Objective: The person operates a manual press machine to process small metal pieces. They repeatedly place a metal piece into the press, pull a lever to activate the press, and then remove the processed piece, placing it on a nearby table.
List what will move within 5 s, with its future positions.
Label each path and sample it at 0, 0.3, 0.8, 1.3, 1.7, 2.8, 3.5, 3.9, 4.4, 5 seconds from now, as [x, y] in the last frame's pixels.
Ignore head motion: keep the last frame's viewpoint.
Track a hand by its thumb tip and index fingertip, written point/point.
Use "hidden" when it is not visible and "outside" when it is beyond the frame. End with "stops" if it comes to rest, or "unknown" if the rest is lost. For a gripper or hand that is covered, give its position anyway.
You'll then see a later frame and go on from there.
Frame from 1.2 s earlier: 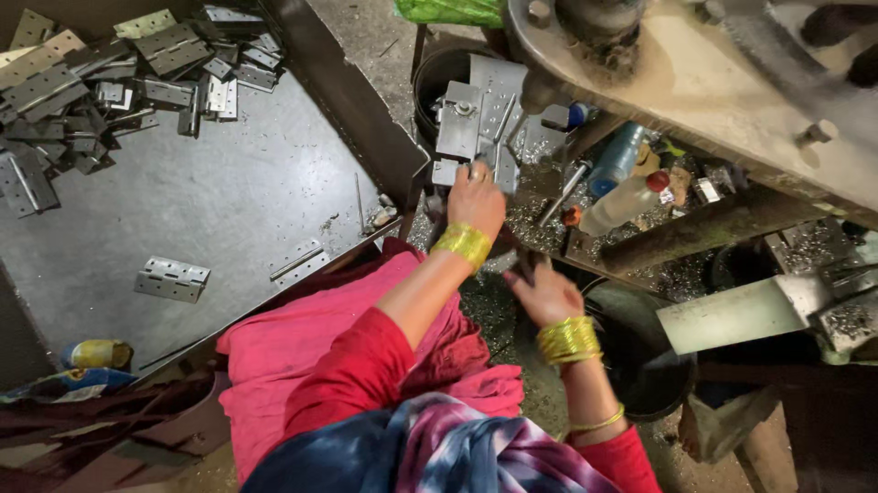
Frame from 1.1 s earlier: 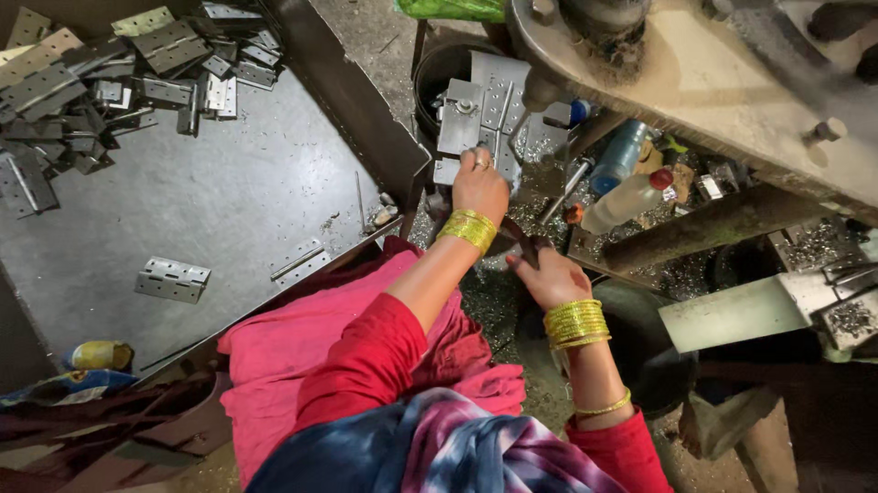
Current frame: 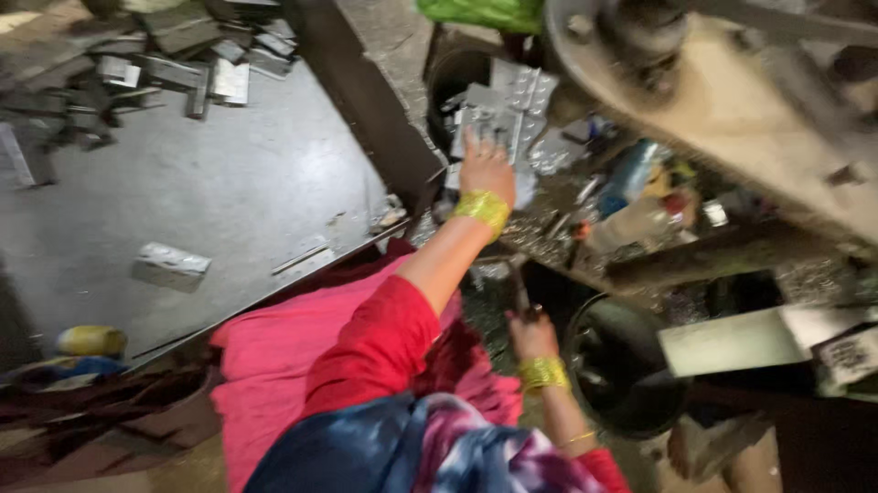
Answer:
dark metal press lever: [521, 290] [516, 299] [532, 253] [534, 259] [533, 260] [521, 295] [522, 290] [538, 261] [538, 250] [529, 257]
steel hinge: [514, 136] [524, 129] [506, 187] [517, 169] [512, 167] [517, 146] [520, 124] stops
steel hinge: [302, 260] [302, 260] [302, 260] [302, 260] [302, 260] [302, 260] [302, 260] [302, 260] [335, 230] [509, 178]
left hand: [512, 177]/[507, 161] [513, 158]/[510, 137] [488, 216]/[496, 202] [523, 191]/[517, 182] [521, 191]/[506, 186] [525, 179]/[514, 165] [520, 161]/[511, 142] [369, 227]/[375, 218] [336, 238]/[340, 231] [504, 217]/[492, 212]
right hand: [512, 310]/[527, 295] [514, 307]/[532, 302] [549, 240]/[582, 226] [546, 249]/[584, 221] [523, 273]/[544, 275] [518, 304]/[534, 298] [523, 309]/[539, 308] [547, 279]/[570, 269] [549, 248]/[581, 233] [527, 269]/[552, 260]

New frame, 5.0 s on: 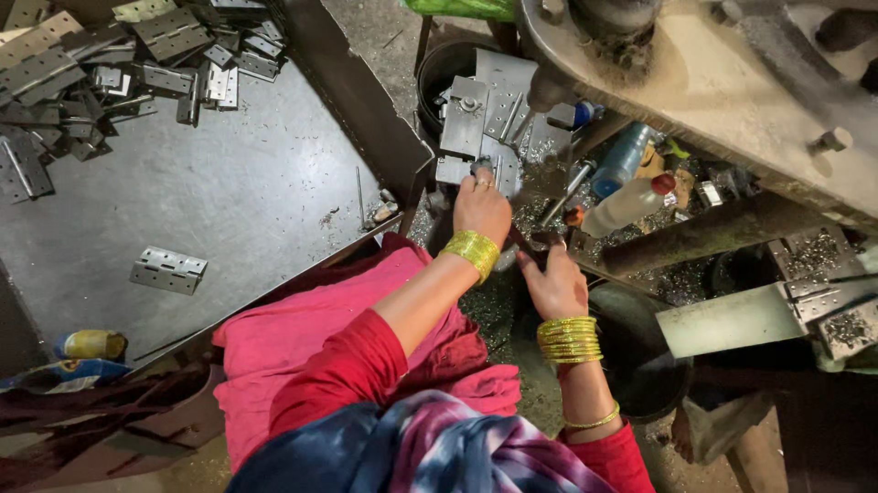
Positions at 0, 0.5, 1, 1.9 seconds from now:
dark metal press lever: [524, 245] [516, 280] [529, 262] [528, 250]
steel hinge: [510, 118] [514, 106] [518, 89] [519, 69]
steel hinge: [499, 167] [501, 152] [504, 134] [510, 124]
left hand: [498, 207]/[487, 203] [502, 188]/[492, 177] [500, 170]/[491, 164] [498, 158]/[497, 133]
right hand: [522, 256]/[548, 247] [510, 295]/[527, 289] [519, 292]/[535, 302] [536, 267]/[564, 259]

